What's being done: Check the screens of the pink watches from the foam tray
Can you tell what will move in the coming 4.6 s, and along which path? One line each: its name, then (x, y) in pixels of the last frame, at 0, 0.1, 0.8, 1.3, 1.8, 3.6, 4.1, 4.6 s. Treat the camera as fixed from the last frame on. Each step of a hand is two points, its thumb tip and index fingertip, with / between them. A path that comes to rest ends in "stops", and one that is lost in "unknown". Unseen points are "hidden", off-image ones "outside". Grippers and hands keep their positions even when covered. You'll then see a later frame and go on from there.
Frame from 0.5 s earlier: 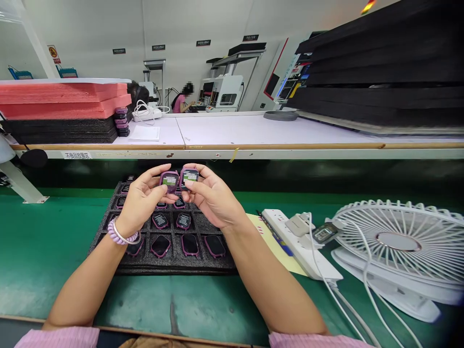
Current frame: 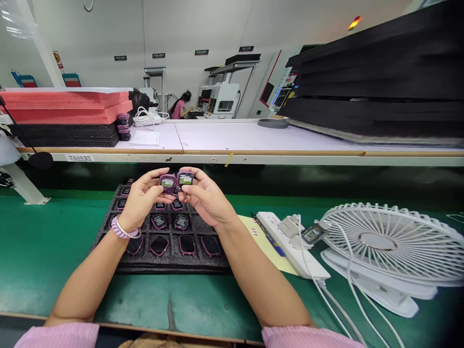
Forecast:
pink smartwatch: (167, 183) (168, 184) (169, 94) (168, 100) (165, 175) hidden hidden (146, 171)
pink smartwatch: (186, 181) (185, 183) (201, 78) (203, 87) (189, 182) hidden hidden (235, 204)
left hand: (167, 188)/(168, 170) (166, 186)/(168, 169) (177, 112)/(170, 66) (182, 114)/(170, 75) (176, 186)/(167, 159) unknown
right hand: (180, 187)/(181, 173) (182, 180)/(181, 171) (194, 93)/(191, 69) (195, 110)/(191, 78) (186, 186)/(180, 161) unknown

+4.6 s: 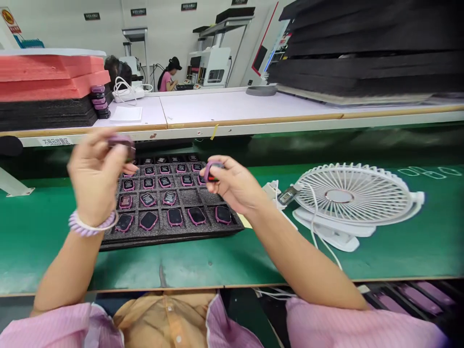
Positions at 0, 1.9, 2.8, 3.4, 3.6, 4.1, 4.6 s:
pink smartwatch: (122, 148) hidden (183, 195) stops
pink smartwatch: (213, 172) (167, 192) hidden hidden hidden hidden hidden
pink smartwatch: (124, 222) (96, 162) (129, 155) stops
pink smartwatch: (149, 219) (138, 183) (151, 155) (150, 154) (151, 155) stops
left hand: (143, 153)/(132, 139) (96, 166)/(114, 147) (139, 158)/(137, 144) stops
right hand: (211, 167)/(213, 161) (131, 191)/(132, 183) (153, 155)/(150, 141) (154, 156)/(151, 139) (155, 156)/(151, 140) (155, 154)/(152, 140) (156, 152)/(153, 139)

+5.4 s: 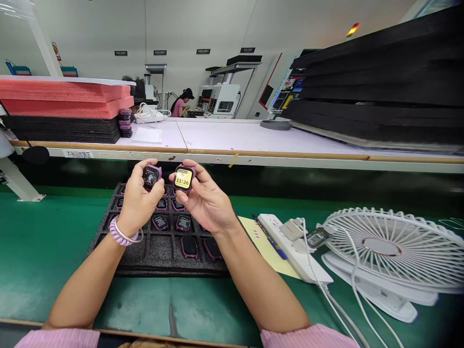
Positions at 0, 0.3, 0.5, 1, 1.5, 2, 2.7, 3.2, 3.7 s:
pink smartwatch: (151, 176) (151, 177) (151, 176) (152, 177) (159, 177) (162, 176) (164, 180) (164, 180) (167, 183)
left hand: (162, 180)/(157, 163) (162, 181)/(158, 163) (162, 181)/(158, 163) (164, 182)/(159, 163) (157, 171)/(157, 164) (163, 178)/(160, 164) (168, 184)/(164, 170) (168, 185)/(163, 169) (166, 179)/(167, 172)
right hand: (188, 178)/(184, 163) (187, 179)/(183, 164) (187, 179)/(182, 163) (188, 180)/(182, 165) (186, 172)/(177, 168) (184, 179)/(179, 169) (182, 187)/(178, 170) (181, 190)/(178, 171) (185, 176)/(179, 173)

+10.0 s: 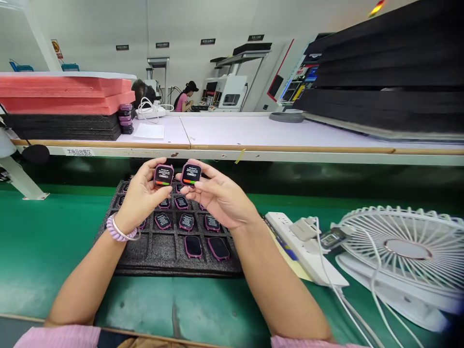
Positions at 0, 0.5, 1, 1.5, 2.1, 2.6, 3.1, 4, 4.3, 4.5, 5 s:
pink smartwatch: (164, 175) (172, 176) (171, 178) (172, 180) (176, 181) (174, 180) (172, 178) (166, 82) (167, 81) (170, 127) (164, 173)
pink smartwatch: (191, 174) (194, 177) (194, 178) (194, 177) (197, 179) (195, 179) (192, 176) (204, 77) (209, 78) (203, 127) (191, 173)
left hand: (177, 188)/(167, 160) (177, 186)/(169, 159) (180, 189)/(172, 163) (180, 189)/(173, 166) (177, 185)/(176, 166) (174, 184)/(174, 166) (171, 187)/(172, 163) (183, 102)/(164, 49) (193, 96)/(167, 48) (191, 146)/(169, 102) (177, 179)/(165, 156)
right hand: (189, 184)/(187, 161) (191, 188)/(189, 166) (190, 186)/(188, 167) (189, 187)/(188, 167) (189, 183)/(190, 167) (190, 189)/(188, 168) (196, 166)/(187, 162) (205, 96)/(196, 51) (197, 94)/(196, 52) (205, 150)/(199, 103) (189, 182)/(185, 157)

